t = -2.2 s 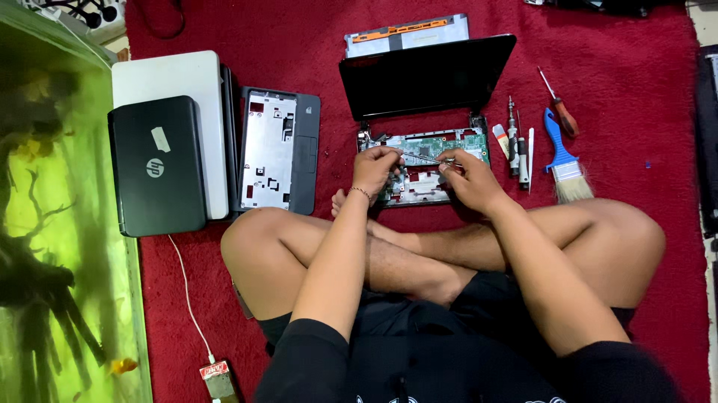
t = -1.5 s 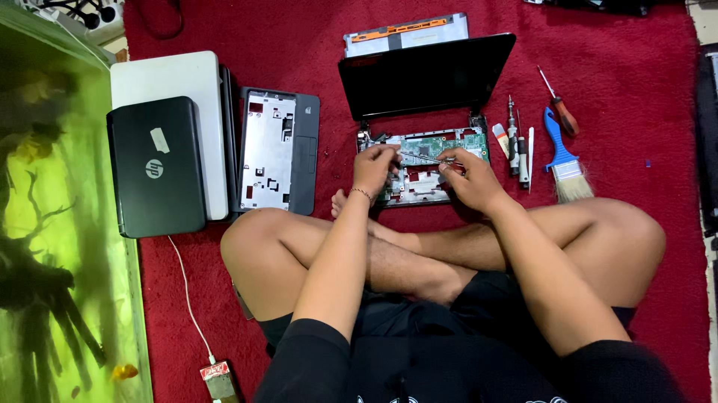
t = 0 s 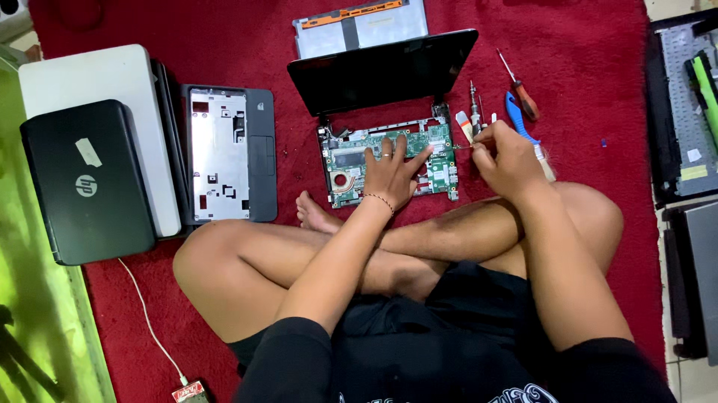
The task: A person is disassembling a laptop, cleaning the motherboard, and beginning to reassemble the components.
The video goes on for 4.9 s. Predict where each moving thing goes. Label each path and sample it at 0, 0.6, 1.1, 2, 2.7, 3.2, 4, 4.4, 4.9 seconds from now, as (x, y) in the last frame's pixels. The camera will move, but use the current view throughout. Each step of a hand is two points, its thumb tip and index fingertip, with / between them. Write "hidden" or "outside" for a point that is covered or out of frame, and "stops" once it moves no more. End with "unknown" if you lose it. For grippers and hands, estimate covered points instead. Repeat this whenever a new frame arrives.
thin red precision screwdriver: (470, 147) (459, 151) hidden hidden hidden hidden hidden hidden (333, 160)
left hand: (412, 181)/(429, 149) (415, 181)/(428, 148) (414, 181)/(429, 147) (415, 181)/(429, 150) (416, 182)/(430, 150) (416, 182)/(429, 151) (413, 183)/(422, 149) (401, 182)/(409, 159) (395, 177)/(400, 158)
right hand: (476, 147)/(478, 139) (463, 150)/(466, 142) (450, 159)/(459, 152) (442, 147)/(452, 140) (447, 141)/(455, 141) (442, 145)/(453, 135) (450, 152)/(454, 141) (447, 155)/(454, 144) (334, 167)/(338, 161)

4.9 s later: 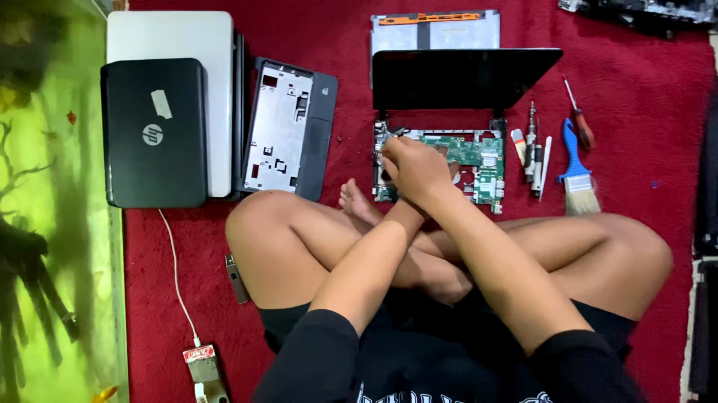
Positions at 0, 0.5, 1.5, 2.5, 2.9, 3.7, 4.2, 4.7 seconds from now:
thin red precision screwdriver: (384, 153) (381, 148) (496, 167) (494, 166) (495, 167) (499, 171) (523, 160) (512, 162)
left hand: (434, 182)/(443, 165) (433, 187)/(437, 167) (438, 154)/(448, 149) (439, 155)/(445, 154) (444, 159)/(449, 158) (444, 165)/(455, 161) (456, 191)/(467, 167) (458, 195)/(476, 170)
right hand: (384, 160)/(388, 155) (381, 159)/(383, 148) (495, 169)/(502, 159) (493, 169)/(496, 159) (496, 169)/(499, 159) (505, 177)/(511, 164) (528, 163)/(532, 154) (511, 163)/(521, 158)

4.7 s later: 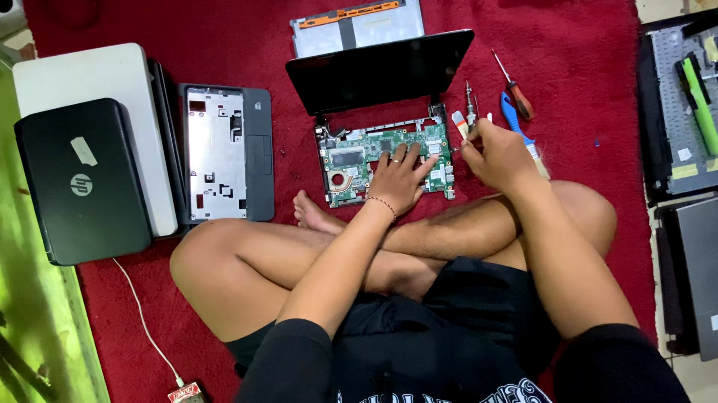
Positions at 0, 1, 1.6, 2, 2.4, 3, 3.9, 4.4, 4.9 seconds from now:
thin red precision screwdriver: (464, 144) hidden hidden hidden hidden hidden hidden hidden (496, 103)
left hand: (419, 186)/(433, 157) (421, 188)/(436, 157) (422, 189)/(437, 156) (423, 189)/(438, 156) (423, 189)/(437, 156) (424, 189)/(438, 156) (418, 179)/(431, 150) (412, 203)/(410, 159) (413, 204)/(410, 159)
right hand: (464, 145)/(472, 138) (460, 149)/(476, 143) (453, 140)/(471, 136) (456, 136)/(473, 135) (448, 140)/(471, 131) (452, 140)/(468, 128) (461, 150)/(461, 140) (467, 156)/(474, 146) (501, 125)/(497, 103)

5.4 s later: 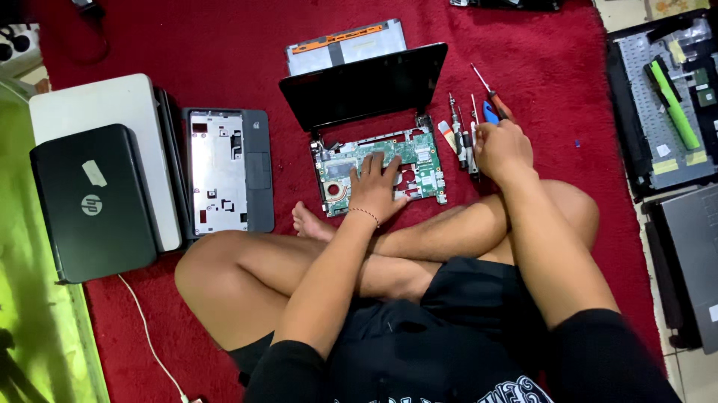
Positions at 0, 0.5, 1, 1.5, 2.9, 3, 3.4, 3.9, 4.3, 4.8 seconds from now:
green laptop motherboard: (378, 158) (378, 157) (376, 157) (375, 156) (382, 151) (382, 167) (382, 181) (380, 184) stops
left hand: (407, 201)/(398, 159) (381, 185)/(371, 141) (314, 205)/(311, 199) (314, 201)/(311, 202) (316, 201)/(316, 198) (317, 200)/(314, 197) (314, 200)/(318, 194) (316, 195)/(322, 188) (317, 194)/(322, 191) (319, 186)/(312, 182)
right hand: (479, 140)/(477, 132) (396, 179)/(390, 154) (389, 168)/(386, 149) (388, 170)/(385, 153) (396, 148)/(390, 144) (393, 162)/(392, 156) (388, 177)/(390, 173) (379, 182)/(387, 176) (367, 193)/(375, 179) (371, 194)/(371, 179)

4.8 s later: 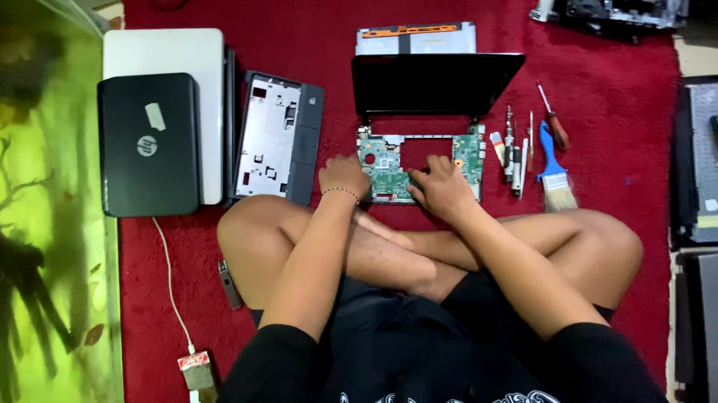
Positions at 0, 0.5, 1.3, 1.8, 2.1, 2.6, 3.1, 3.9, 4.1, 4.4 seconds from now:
left hand: (360, 172)/(353, 167) (386, 177)/(394, 172) (400, 189)/(408, 183) (399, 204)/(402, 189) (401, 200)/(400, 188) (411, 202)/(405, 187) (403, 195)/(402, 187) (405, 225)/(405, 185) (406, 215)/(405, 185) (415, 185)/(397, 167)
right hand: (410, 189)/(413, 175) (454, 163)/(471, 135) (459, 180)/(474, 138) (434, 178)/(434, 156) (402, 161)/(404, 151) (388, 142)/(390, 140) (383, 121)/(385, 121) (430, 221)/(432, 201) (426, 225)/(429, 200) (417, 219)/(420, 204)

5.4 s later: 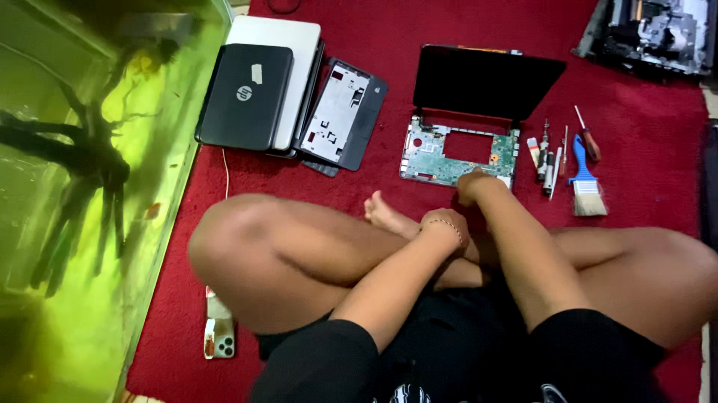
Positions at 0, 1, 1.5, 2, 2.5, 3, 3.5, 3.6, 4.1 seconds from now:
thin red precision screwdriver: (564, 150) (564, 150) (564, 150) (564, 150) (564, 150) (593, 122) (481, 144) (467, 152) (468, 170)
left hand: (459, 228)/(453, 232) (479, 214)/(465, 211) (445, 191)/(445, 173) (485, 198)/(484, 181) (535, 194)/(553, 167) (519, 205)/(549, 171) (374, 135)/(371, 134) (371, 138)/(368, 139) (366, 155)/(366, 159)
right hand: (460, 207)/(472, 182) (471, 197)/(468, 190) (479, 191)/(471, 177) (557, 165)/(557, 153) (564, 159)/(568, 162) (592, 140)/(594, 137) (495, 149)/(494, 139) (484, 155)/(481, 147) (480, 168)/(476, 166)

